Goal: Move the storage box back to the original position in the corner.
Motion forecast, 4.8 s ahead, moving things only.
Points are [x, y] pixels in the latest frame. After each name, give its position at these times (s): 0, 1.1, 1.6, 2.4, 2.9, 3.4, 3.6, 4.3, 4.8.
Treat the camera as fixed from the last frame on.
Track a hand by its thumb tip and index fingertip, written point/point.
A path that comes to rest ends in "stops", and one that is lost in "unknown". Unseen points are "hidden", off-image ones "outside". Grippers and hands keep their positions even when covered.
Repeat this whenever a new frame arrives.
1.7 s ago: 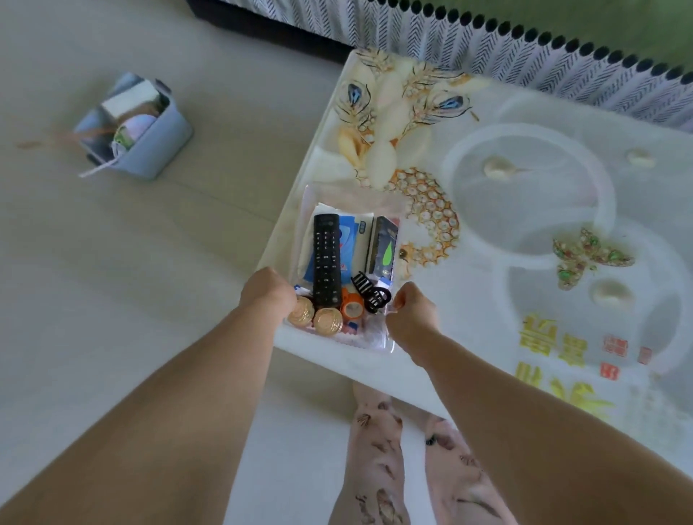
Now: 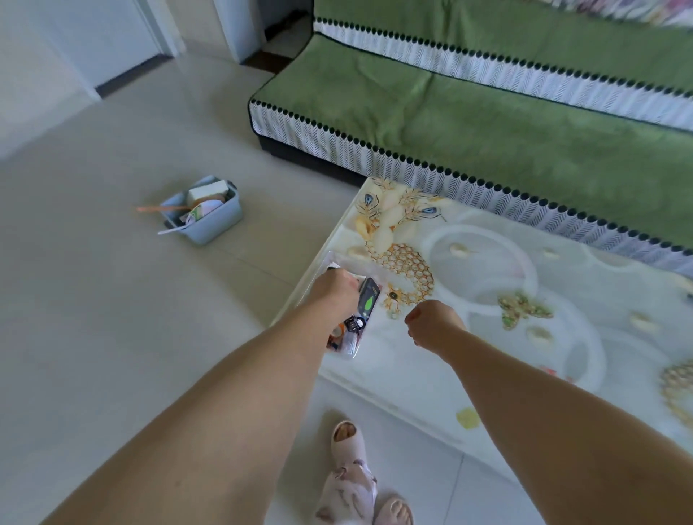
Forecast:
blue-gray plastic storage box with contents: [202, 210] [202, 210] [202, 210] [202, 210] [202, 210] [203, 207] [205, 208] [162, 199] [97, 152]
left hand: [348, 287]/[354, 284] [90, 188]/[106, 190] [66, 127]/[78, 135] [100, 162]/[103, 168] [153, 192]/[154, 196] [171, 214]/[169, 216] [171, 218]/[170, 217] [120, 205]/[119, 208] [33, 158]/[36, 161]
right hand: [419, 323]/[409, 327] [174, 203]/[177, 207] [152, 134]/[148, 139] [172, 153]/[173, 159] [210, 182]/[217, 185] [225, 197]/[237, 191] [231, 197]/[239, 193] [194, 180]/[198, 179] [137, 131]/[141, 129]

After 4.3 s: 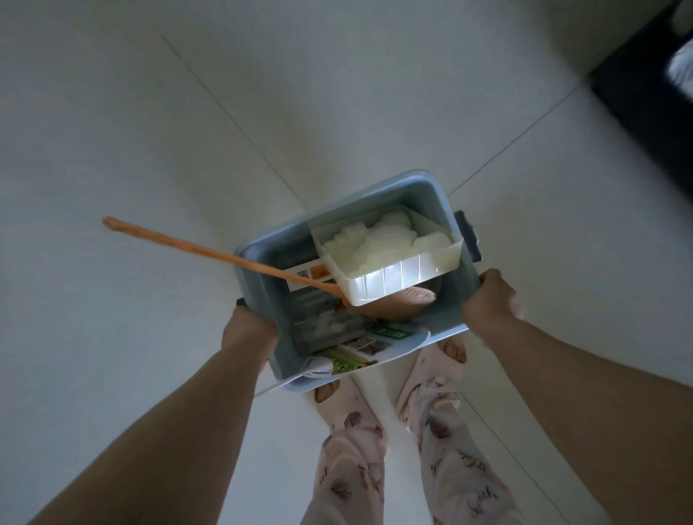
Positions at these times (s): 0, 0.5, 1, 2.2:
blue-gray plastic storage box with contents: [357, 279] [227, 256] outside outside
left hand: [269, 314]/[264, 314] outside/[3, 347] unknown
right hand: [475, 301]/[479, 285] [462, 288]/[472, 247] unknown

